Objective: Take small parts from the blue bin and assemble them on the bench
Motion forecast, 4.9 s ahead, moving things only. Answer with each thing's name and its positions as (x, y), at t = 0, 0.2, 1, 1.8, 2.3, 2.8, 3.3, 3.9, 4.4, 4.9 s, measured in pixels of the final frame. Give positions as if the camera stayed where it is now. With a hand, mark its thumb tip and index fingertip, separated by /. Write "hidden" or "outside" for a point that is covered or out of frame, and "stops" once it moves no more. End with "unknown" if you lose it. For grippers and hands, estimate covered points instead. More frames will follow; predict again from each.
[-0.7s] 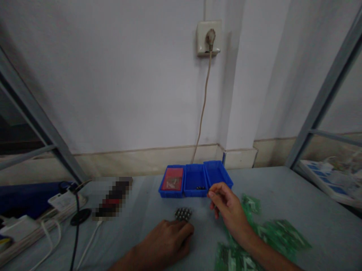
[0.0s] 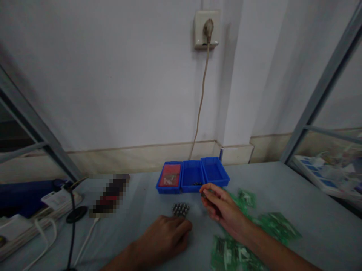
small dark metal part: (204, 194) (205, 193) (203, 195) (206, 189) (205, 190) (207, 189) (205, 194) (203, 190) (207, 186) (207, 192)
right hand: (204, 190)/(201, 192) (206, 190)/(202, 190) (202, 197)/(199, 194) (204, 192)/(202, 187) (203, 192)/(201, 187) (207, 187)/(202, 186) (200, 197)/(205, 193) (205, 189)/(200, 187) (208, 185)/(203, 184) (203, 196)/(206, 192)

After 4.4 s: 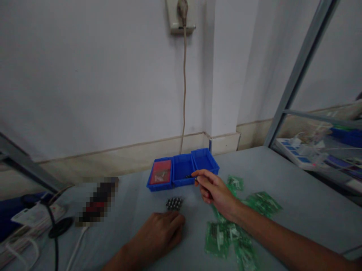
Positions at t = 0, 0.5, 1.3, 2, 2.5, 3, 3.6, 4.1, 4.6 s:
right hand: (197, 178)/(193, 177) (193, 189)/(195, 184) (196, 180)/(195, 177) (193, 183)/(193, 179) (194, 187)/(193, 184) (197, 178)/(194, 180) (194, 183)/(194, 178) (193, 186)/(195, 182) (196, 178)/(195, 179)

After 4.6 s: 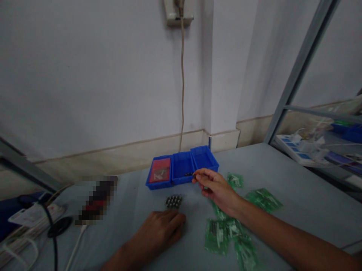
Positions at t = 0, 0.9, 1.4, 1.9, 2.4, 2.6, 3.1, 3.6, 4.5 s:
small dark metal part: (195, 177) (196, 180) (194, 178) (198, 187) (195, 180) (195, 183) (194, 181) (195, 180) (197, 179)
right hand: (196, 176)/(195, 177) (196, 182)/(195, 180) (193, 182)/(192, 178) (193, 178)/(192, 183) (194, 177)/(191, 179) (191, 186)/(194, 183) (192, 183)/(192, 178) (196, 177)/(193, 178) (197, 180)/(190, 176)

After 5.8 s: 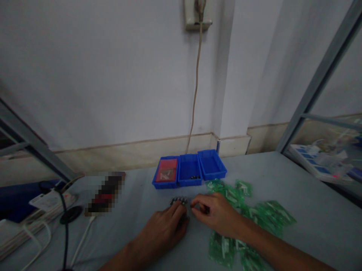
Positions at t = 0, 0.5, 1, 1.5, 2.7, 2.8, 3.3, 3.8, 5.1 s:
small dark metal part: (193, 206) (192, 216) (192, 211) (198, 198) (201, 187) (200, 188) (205, 185) (207, 182) (202, 180)
left hand: (183, 219)/(186, 218) (184, 221)/(186, 222) (182, 223)/(181, 227) (182, 225)/(181, 227) (180, 218)/(183, 213) (180, 219)/(182, 215) (181, 220)/(182, 222) (185, 222)/(182, 220) (186, 226)/(187, 227)
right hand: (195, 211)/(191, 210) (195, 222)/(193, 223) (195, 219)/(193, 218) (199, 203)/(197, 202) (203, 190)/(201, 187) (201, 190)/(201, 188) (203, 178)/(206, 191) (207, 176)/(208, 182) (204, 179)/(205, 180)

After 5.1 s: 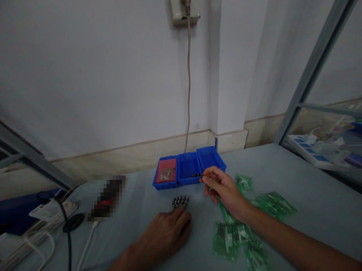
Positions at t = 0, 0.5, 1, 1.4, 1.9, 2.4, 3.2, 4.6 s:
small dark metal part: (201, 178) (198, 185) (204, 182) (202, 179) (200, 183) (202, 180) stops
right hand: (203, 177)/(204, 178) (198, 186)/(200, 186) (204, 175)/(206, 188) (204, 176)/(203, 184) (199, 185)/(202, 184) (202, 178)/(204, 180) (201, 182)/(200, 181) (203, 179)/(201, 178)

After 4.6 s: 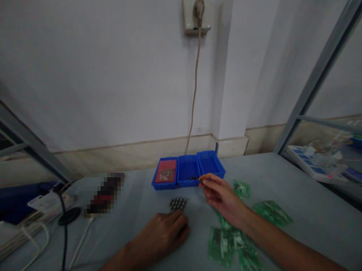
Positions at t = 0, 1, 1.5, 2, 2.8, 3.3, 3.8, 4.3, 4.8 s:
right hand: (203, 182)/(201, 181) (202, 185)/(204, 184) (206, 177)/(204, 176) (202, 188)/(201, 185) (204, 180)/(202, 178) (202, 191)/(194, 184) (201, 184)/(202, 181) (204, 179)/(204, 187) (204, 177)/(206, 187)

